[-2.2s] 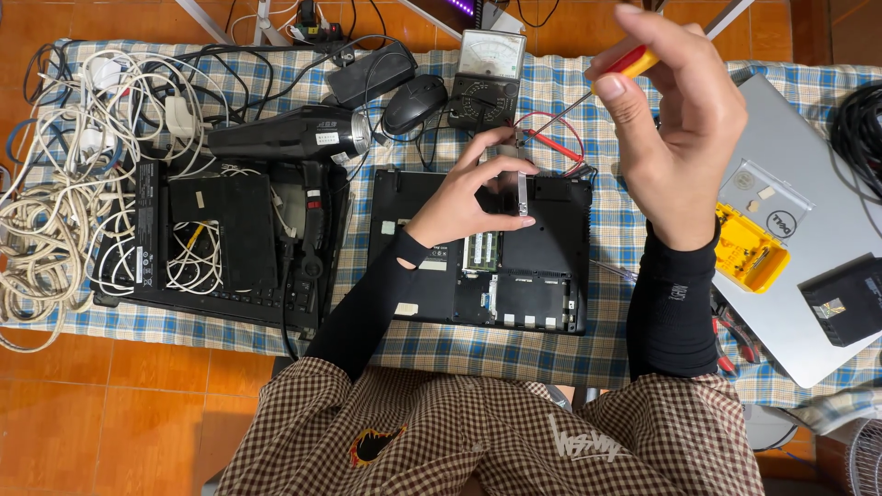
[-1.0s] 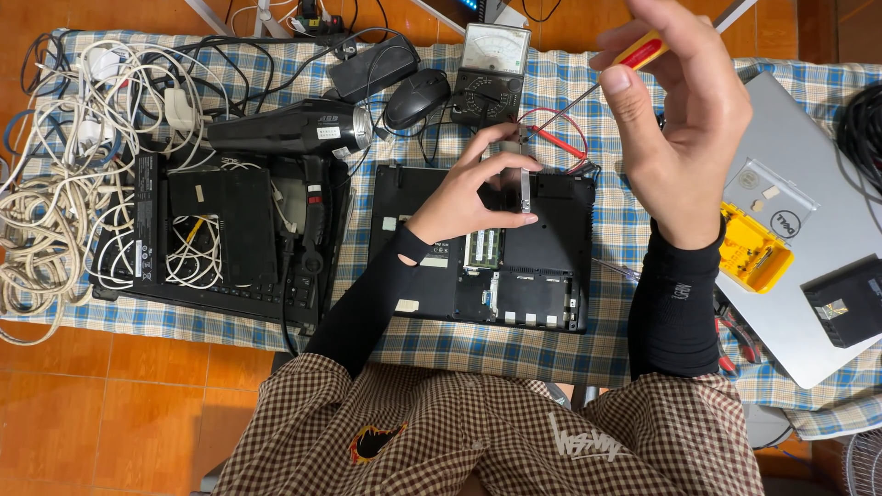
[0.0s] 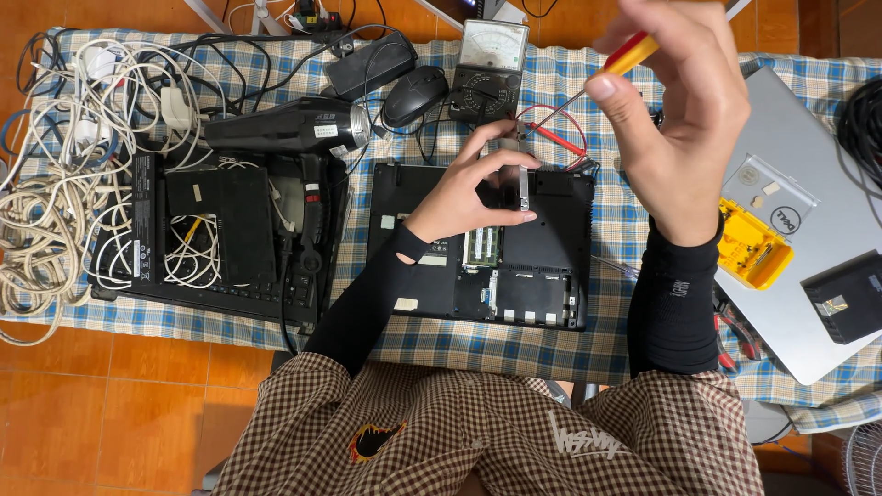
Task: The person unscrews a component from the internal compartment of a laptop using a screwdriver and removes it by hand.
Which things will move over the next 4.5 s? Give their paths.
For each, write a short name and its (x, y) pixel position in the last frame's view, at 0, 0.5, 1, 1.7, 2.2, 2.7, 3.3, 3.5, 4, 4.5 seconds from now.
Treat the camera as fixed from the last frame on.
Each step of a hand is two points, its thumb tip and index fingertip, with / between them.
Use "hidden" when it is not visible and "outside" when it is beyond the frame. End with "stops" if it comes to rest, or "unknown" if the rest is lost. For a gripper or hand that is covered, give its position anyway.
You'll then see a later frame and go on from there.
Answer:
right hand: (597, 74)/(629, 18) (595, 71)/(629, 23) (599, 71)/(628, 24) (604, 66)/(635, 12) (609, 69)/(633, 15) (601, 68)/(630, 13) (597, 76)/(623, 28) (613, 62)/(642, 14) (609, 57)/(633, 20) (603, 64)/(631, 16)

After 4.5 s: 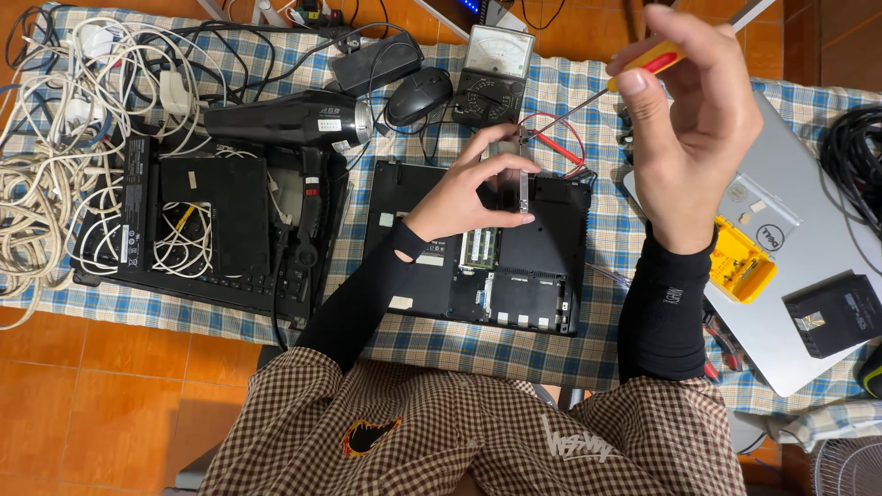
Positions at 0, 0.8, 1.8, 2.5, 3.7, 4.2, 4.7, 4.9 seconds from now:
red and yellow screwdriver: (623, 77) (624, 81) (629, 87) (637, 80) hidden hidden outside outside
silver 2.5-inch drive in metal caddy: (515, 180) (517, 180) (517, 181) (515, 183) (533, 192) (530, 182) (491, 225) (496, 226)
left hand: (526, 222)/(532, 176) (528, 223)/(535, 175) (528, 220)/(535, 174) (527, 223)/(534, 177) (535, 233)/(545, 188) (522, 206)/(508, 144) (456, 215)/(490, 191) (457, 219)/(496, 197)
right hand: (619, 72)/(649, 28) (612, 79)/(649, 29) (622, 84)/(666, 52) (640, 69)/(670, 46) unknown

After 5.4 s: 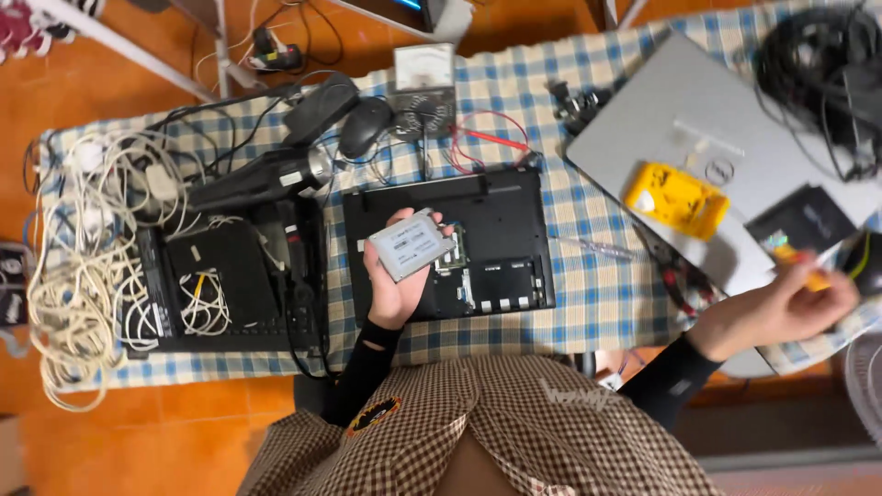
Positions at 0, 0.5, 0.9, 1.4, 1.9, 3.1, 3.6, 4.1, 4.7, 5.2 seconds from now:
red and yellow screwdriver: (792, 262) (564, 258) (547, 255) (523, 250) stops
silver 2.5-inch drive in metal caddy: (411, 244) (396, 203) (424, 208) (446, 197) (423, 198) (454, 234) stops
left hand: (363, 239)/(413, 209) (347, 192)/(405, 160) (391, 178)/(435, 161) (448, 235)/(441, 178) (427, 217)/(428, 180) (419, 201)/(422, 206) (459, 244)/(454, 185) (457, 240)/(459, 210) stops
right hand: (805, 254)/(827, 266) (562, 256)/(573, 259) (430, 248)/(434, 179) (439, 231)/(448, 168) (434, 260)/(442, 170) (422, 265)/(442, 176) (428, 267)/(437, 181) (431, 276)/(441, 191) stops

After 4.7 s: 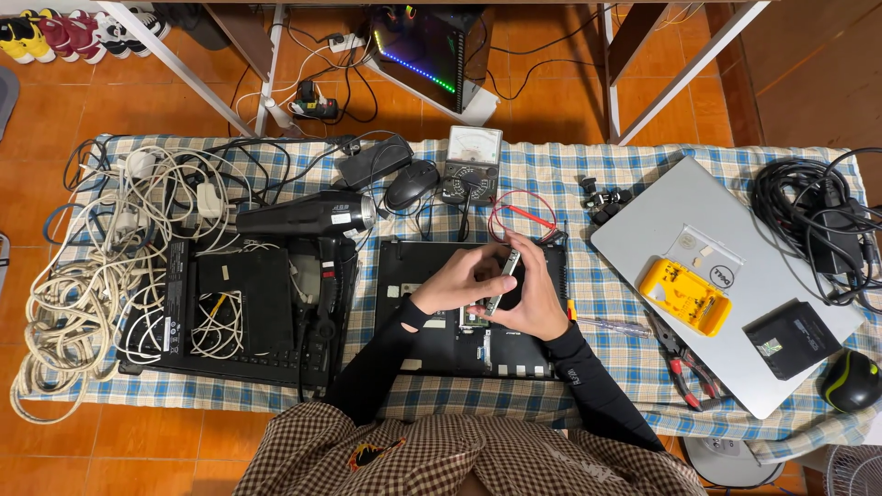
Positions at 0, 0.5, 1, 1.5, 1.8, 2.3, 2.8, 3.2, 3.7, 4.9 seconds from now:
silver 2.5-inch drive in metal caddy: (502, 281) (502, 281) (503, 279) (504, 278) (503, 278) (503, 277) (503, 276) (502, 275) (513, 264) (492, 264)
left hand: (511, 284)/(512, 260) (512, 283)/(511, 256) (510, 282)/(509, 255) (509, 281)/(510, 255) (510, 282)/(510, 255) (509, 282)/(511, 256) (507, 280)/(511, 255) (505, 277)/(510, 256) (461, 257)/(471, 252) (370, 318)/(368, 306)
right hand: (473, 313)/(513, 238) (474, 310)/(514, 237) (473, 310)/(517, 235) (474, 310)/(516, 233) (475, 311)/(515, 232) (474, 310)/(514, 234) (476, 311)/(513, 234) (469, 311)/(511, 224) (474, 293)/(528, 213) (468, 299)/(508, 220)

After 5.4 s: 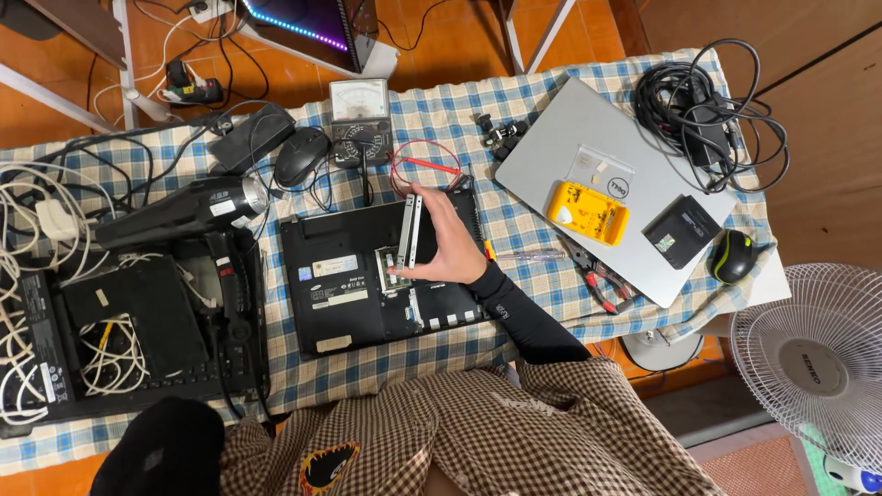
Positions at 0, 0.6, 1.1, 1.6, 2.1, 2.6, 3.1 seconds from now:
left hand: (274, 326)/(266, 314) (278, 334)/(268, 322) (315, 325)/(302, 311) (385, 227)/(375, 218) (402, 269)/(392, 188) (403, 251)/(399, 190) (385, 225)/(406, 219)

